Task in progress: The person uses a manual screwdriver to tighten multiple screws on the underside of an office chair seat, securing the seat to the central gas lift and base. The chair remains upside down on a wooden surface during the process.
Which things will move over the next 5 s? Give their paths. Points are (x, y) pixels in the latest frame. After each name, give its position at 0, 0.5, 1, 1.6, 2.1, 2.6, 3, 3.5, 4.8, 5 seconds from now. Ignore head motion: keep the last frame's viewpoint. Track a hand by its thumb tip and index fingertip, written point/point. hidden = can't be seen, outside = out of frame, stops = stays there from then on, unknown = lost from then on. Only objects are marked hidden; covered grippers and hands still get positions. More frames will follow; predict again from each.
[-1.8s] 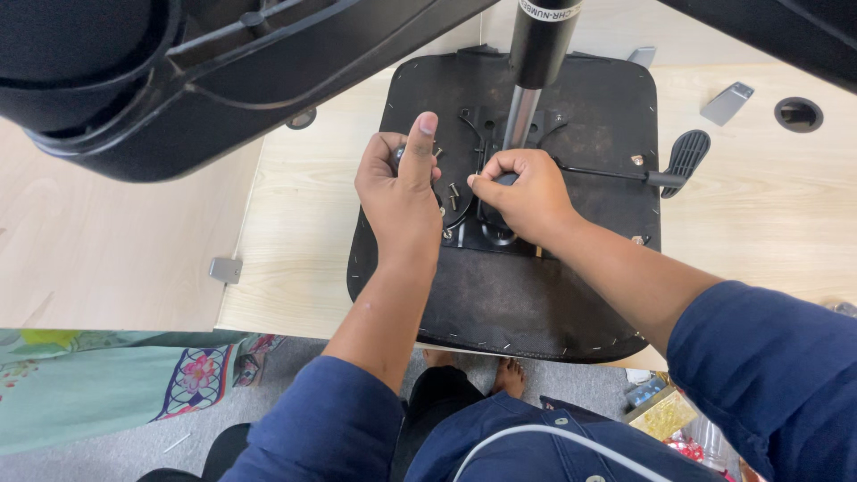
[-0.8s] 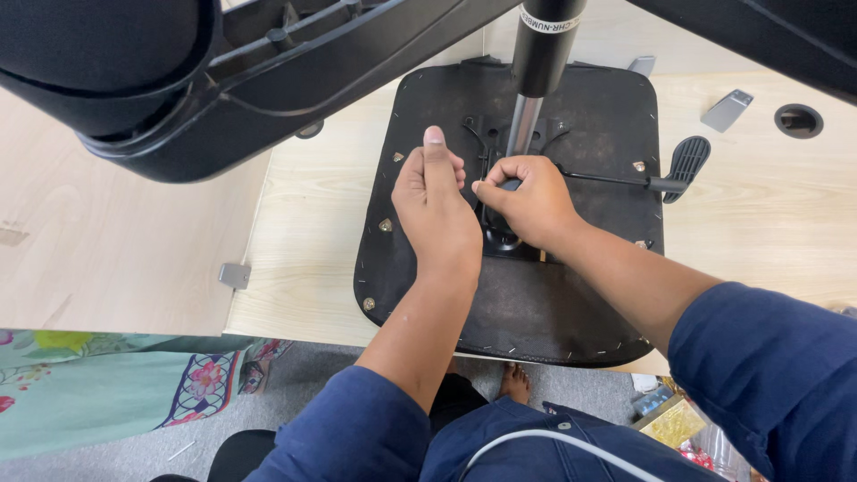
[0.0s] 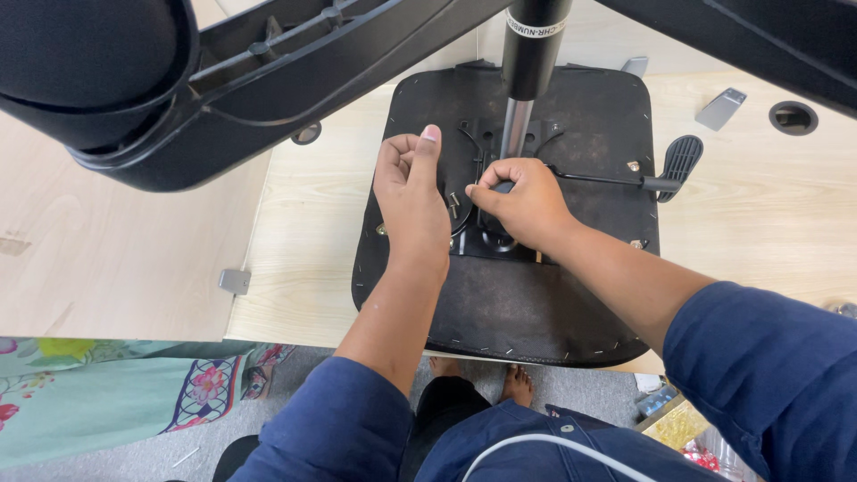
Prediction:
black-handled screwdriver: (407, 159) (431, 183) (398, 166) (423, 181) (397, 158) (416, 168) (430, 176) (439, 169) (430, 171) (428, 170)
left hand: (427, 131)/(429, 151) (425, 143)/(435, 175) (423, 132)/(429, 170) (423, 131)/(428, 170) (410, 119)/(418, 155) (437, 127)/(457, 168) (427, 128)/(435, 156) (425, 115)/(435, 158) (409, 125)/(429, 142) (405, 127)/(431, 147)

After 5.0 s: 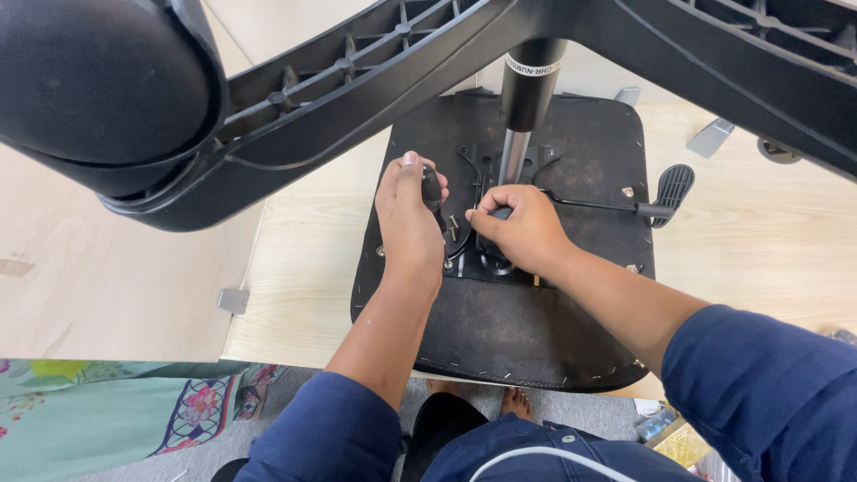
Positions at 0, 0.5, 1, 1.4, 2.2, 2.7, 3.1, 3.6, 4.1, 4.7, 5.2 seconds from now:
black-handled screwdriver: (431, 193) (445, 208) (430, 205) (422, 200) (437, 211) (426, 213) (434, 217) (424, 203) (429, 207) (438, 216) (430, 196)
left hand: (408, 152)/(434, 170) (446, 168)/(454, 200) (417, 143)/(424, 181) (396, 148)/(425, 180) (428, 154)/(430, 191) (409, 160)/(432, 193) (433, 177)/(443, 204) (406, 149)/(419, 177) (409, 164)/(436, 188) (435, 174)/(440, 186) (405, 145)/(436, 187)

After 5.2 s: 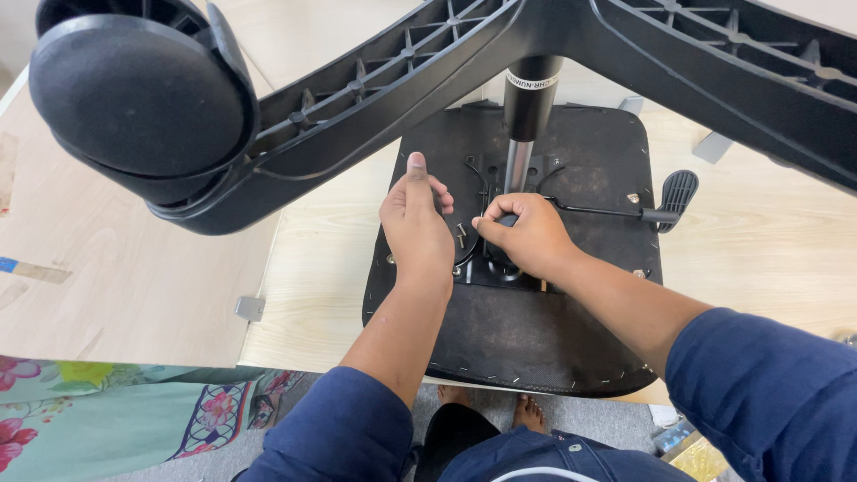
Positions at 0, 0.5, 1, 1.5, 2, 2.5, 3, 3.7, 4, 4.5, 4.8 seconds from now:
black-handled screwdriver: (437, 204) (429, 225) (448, 213) (433, 199) (419, 225) (428, 220) (437, 214) (410, 210) (410, 208) (436, 228) (436, 223)
left hand: (413, 155)/(443, 195) (429, 179)/(432, 212) (440, 162)/(443, 190) (407, 164)/(442, 189) (412, 187)/(426, 212) (409, 170)/(434, 203) (432, 171)/(441, 210) (427, 178)/(434, 209) (422, 176)/(442, 207) (437, 185)/(445, 216) (423, 161)/(440, 185)

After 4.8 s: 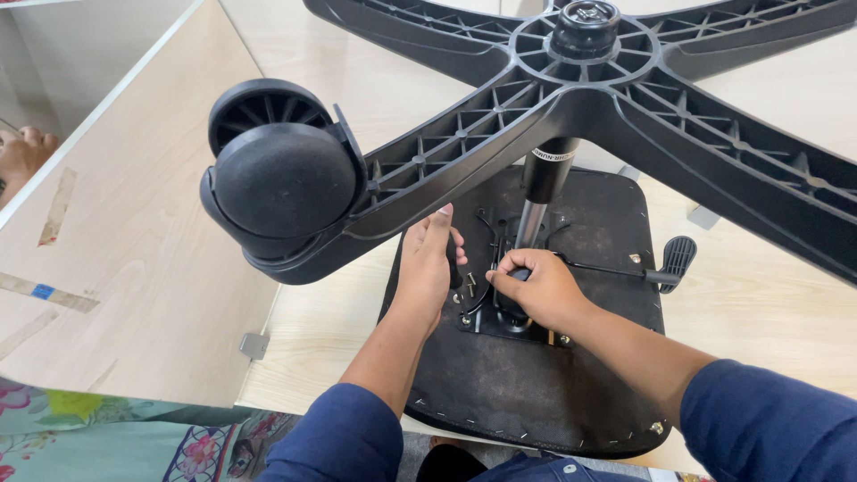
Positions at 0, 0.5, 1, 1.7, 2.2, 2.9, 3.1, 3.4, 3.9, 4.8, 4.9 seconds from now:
black-handled screwdriver: (453, 264) hidden hidden (439, 239) (469, 256) (452, 247) (472, 244) (476, 255) (484, 261) (464, 262) (460, 262)
left hand: (444, 205)/(458, 228) (443, 217)/(467, 246) (509, 231)/(508, 264) (446, 225)/(463, 241) (468, 224)/(476, 247) (466, 220)/(474, 237) (451, 217)/(477, 234) (469, 222)/(485, 249) (485, 227)/(493, 241) (466, 224)/(474, 252) (463, 223)/(470, 249)
right hand: (489, 278)/(503, 290) (494, 301)/(499, 279) (497, 313)/(498, 274) stops

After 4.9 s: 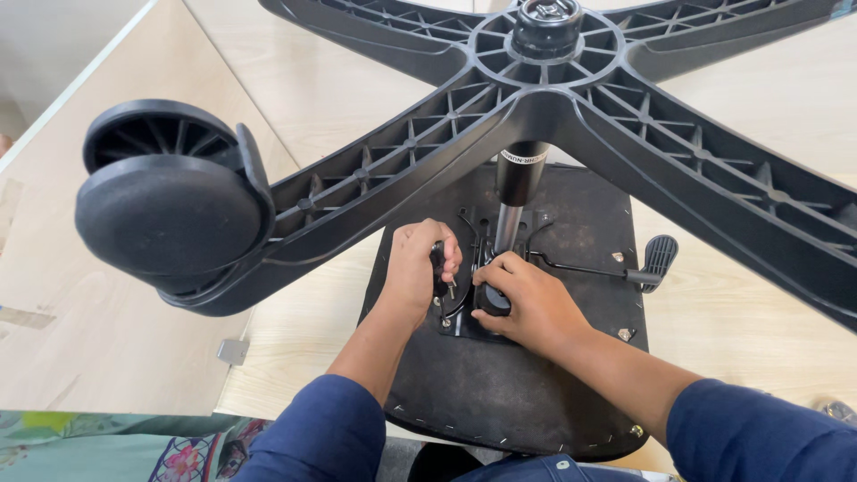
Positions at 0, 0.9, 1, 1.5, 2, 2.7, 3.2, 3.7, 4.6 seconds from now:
black-handled screwdriver: (438, 268) (431, 262) (438, 260) (451, 282) (441, 277) (428, 270) (435, 277) (427, 262) (422, 273)
left hand: (440, 227)/(448, 254) (451, 233)/(461, 266) (463, 227)/(461, 272) (456, 244)/(464, 277) (435, 233)/(430, 259) (433, 229)/(437, 261) (440, 233)/(436, 250) (404, 226)/(432, 254) (416, 234)/(429, 253)

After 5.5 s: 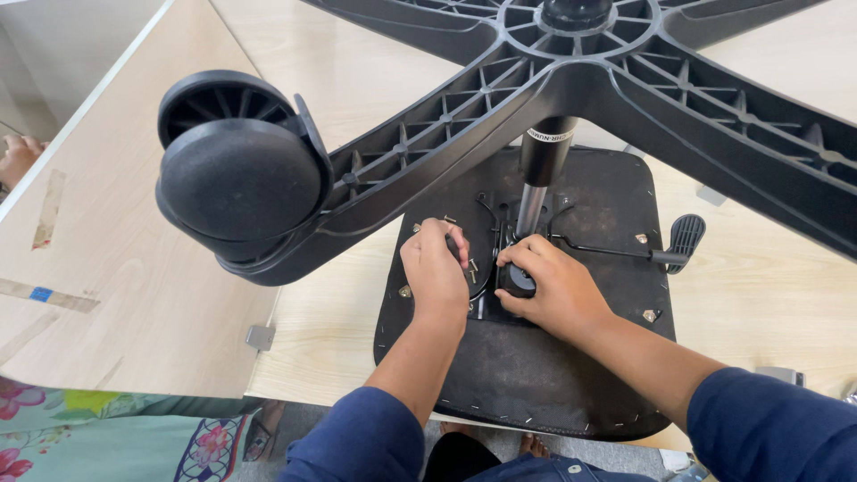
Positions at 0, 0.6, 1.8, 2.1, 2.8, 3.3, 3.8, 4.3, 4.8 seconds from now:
black-handled screwdriver: (453, 249) (464, 266) (468, 262) (456, 251) (448, 265) (452, 238) (459, 270) (432, 234) (472, 253)
left hand: (439, 221)/(460, 246) (459, 228)/(462, 247) (463, 223)/(474, 248) (429, 216)/(466, 244) (454, 230)/(460, 258) (432, 210)/(464, 230) (483, 231)/(465, 261) (447, 197)/(448, 228) (463, 219)/(471, 241)

